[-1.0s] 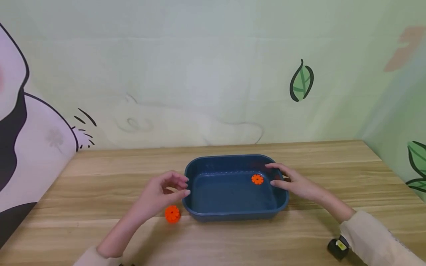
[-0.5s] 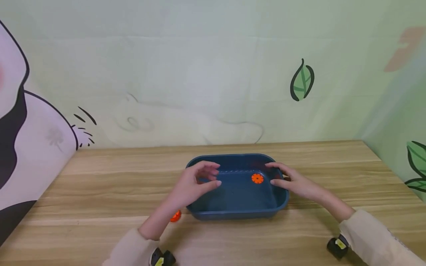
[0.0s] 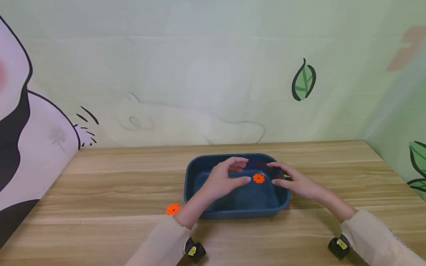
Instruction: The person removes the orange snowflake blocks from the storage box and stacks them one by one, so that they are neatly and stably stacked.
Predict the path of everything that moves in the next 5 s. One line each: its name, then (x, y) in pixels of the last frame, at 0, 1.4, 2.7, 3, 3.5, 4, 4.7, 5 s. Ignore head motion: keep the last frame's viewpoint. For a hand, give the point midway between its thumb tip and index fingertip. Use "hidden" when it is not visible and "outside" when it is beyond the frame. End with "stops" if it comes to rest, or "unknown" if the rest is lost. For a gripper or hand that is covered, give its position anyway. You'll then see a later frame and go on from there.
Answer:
orange snowflake block: (259, 178) (262, 192) (252, 191) (233, 182) (195, 180) (169, 194) (171, 204) (173, 206)
left hand: (244, 167) (256, 185) (252, 183) (235, 180) (200, 178) (177, 190) (179, 199) (180, 203)

